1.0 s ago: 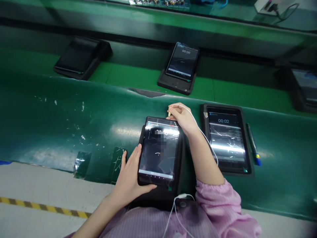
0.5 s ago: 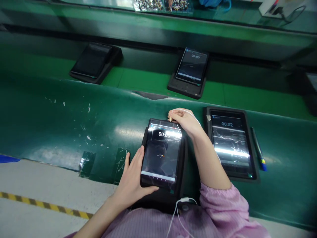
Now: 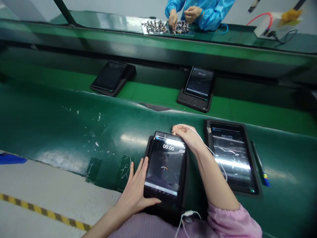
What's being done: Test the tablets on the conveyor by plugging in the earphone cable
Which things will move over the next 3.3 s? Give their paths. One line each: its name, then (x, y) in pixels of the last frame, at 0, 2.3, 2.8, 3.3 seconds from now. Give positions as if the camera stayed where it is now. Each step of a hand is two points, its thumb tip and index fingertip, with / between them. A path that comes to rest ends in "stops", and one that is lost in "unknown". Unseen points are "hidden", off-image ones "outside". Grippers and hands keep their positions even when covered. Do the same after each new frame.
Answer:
black tablet: (166, 165) (170, 149) stops
black tablet: (200, 83) hidden hidden (196, 97)
black tablet: (109, 76) (133, 76) (144, 76) (109, 91)
black foam tray: (196, 92) hidden hidden (196, 118)
black foam tray: (113, 79) (137, 84) (147, 85) (121, 98)
white earphone cable: (215, 157) (195, 145) stops
left hand: (156, 195)/(146, 159) (122, 85)/(120, 87) (133, 92)/(131, 94) (104, 101)/(100, 105)

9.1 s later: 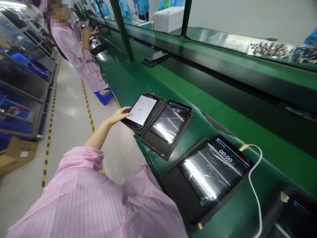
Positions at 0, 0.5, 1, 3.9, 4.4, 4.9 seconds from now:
white earphone cable: (255, 195) (255, 195) (251, 232) hidden hidden (258, 213)
left hand: (132, 114)/(132, 108) (132, 114)/(130, 107) (180, 167)/(191, 158) (195, 180)/(198, 155) (206, 171)/(205, 149) (208, 172)/(205, 147)

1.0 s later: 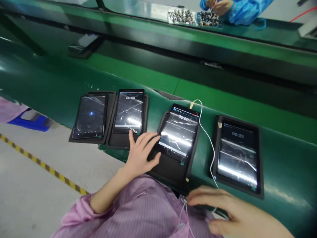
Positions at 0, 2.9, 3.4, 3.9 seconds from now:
black tablet: (179, 132) (185, 129) (185, 129) (182, 130)
white earphone cable: (213, 162) hidden hidden (211, 149)
left hand: (156, 150)/(160, 137) (172, 151)/(166, 130) (177, 139)/(169, 122) (178, 139)/(169, 121)

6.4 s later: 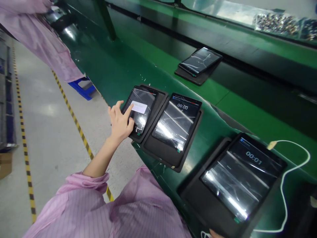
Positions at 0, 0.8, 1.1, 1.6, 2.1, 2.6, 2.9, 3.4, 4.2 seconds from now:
black tablet: (243, 177) (243, 177) (243, 177) (243, 177) (243, 177) (245, 178) (241, 188) (241, 188) (245, 192)
white earphone cable: (284, 195) (284, 195) (284, 195) (284, 195) (284, 195) (282, 229) (297, 232) (274, 227) outside
left hand: (130, 118)/(133, 105) (128, 117)/(129, 104) (120, 117)/(119, 106) (124, 116)/(118, 104) (153, 138)/(153, 126) (215, 201)/(221, 162) (216, 218)/(225, 164) (212, 212)/(224, 164) (192, 186)/(200, 167)

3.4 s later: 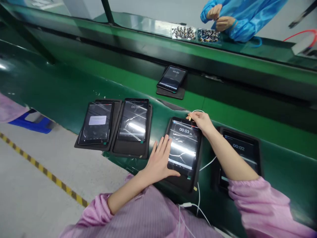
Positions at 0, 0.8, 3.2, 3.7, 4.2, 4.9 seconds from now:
black tablet: (183, 148) (180, 146) hidden hidden (304, 113) (304, 113)
black tablet: (97, 123) (97, 123) (102, 125) (103, 125) (98, 122) (97, 124)
black tablet: (172, 78) (172, 78) hidden hidden hidden (224, 93)
black foam tray: (181, 157) (181, 158) hidden hidden (304, 124) (304, 124)
black foam tray: (171, 84) (171, 84) hidden hidden hidden (221, 102)
white earphone cable: (211, 163) (252, 236) hidden hidden hidden (241, 139)
left hand: (179, 176)/(171, 137) (159, 164)/(161, 147) (92, 121)/(88, 123) (92, 121)/(89, 123) (95, 112)/(94, 111) (216, 88)/(207, 91)
right hand: (185, 112)/(188, 117) outside/(313, 211) unknown

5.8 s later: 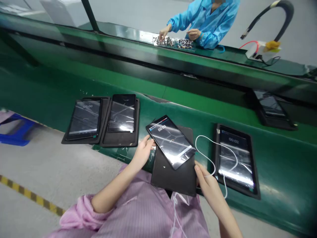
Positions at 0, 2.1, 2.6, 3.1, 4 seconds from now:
black tablet: (170, 141) (223, 140) (216, 139) (212, 139) (176, 139)
black foam tray: (174, 161) (181, 148) stops
white earphone cable: (220, 159) (275, 158) (265, 159) (255, 159) (223, 151)
left hand: (154, 139)/(153, 137) (180, 142)/(190, 136) (179, 142)/(188, 136) (182, 139)/(187, 140) (170, 132)/(165, 127)
right hand: (194, 164)/(189, 159) (252, 140)/(287, 101) (237, 138)/(246, 124) (238, 130)/(251, 140) (188, 207)/(183, 212)

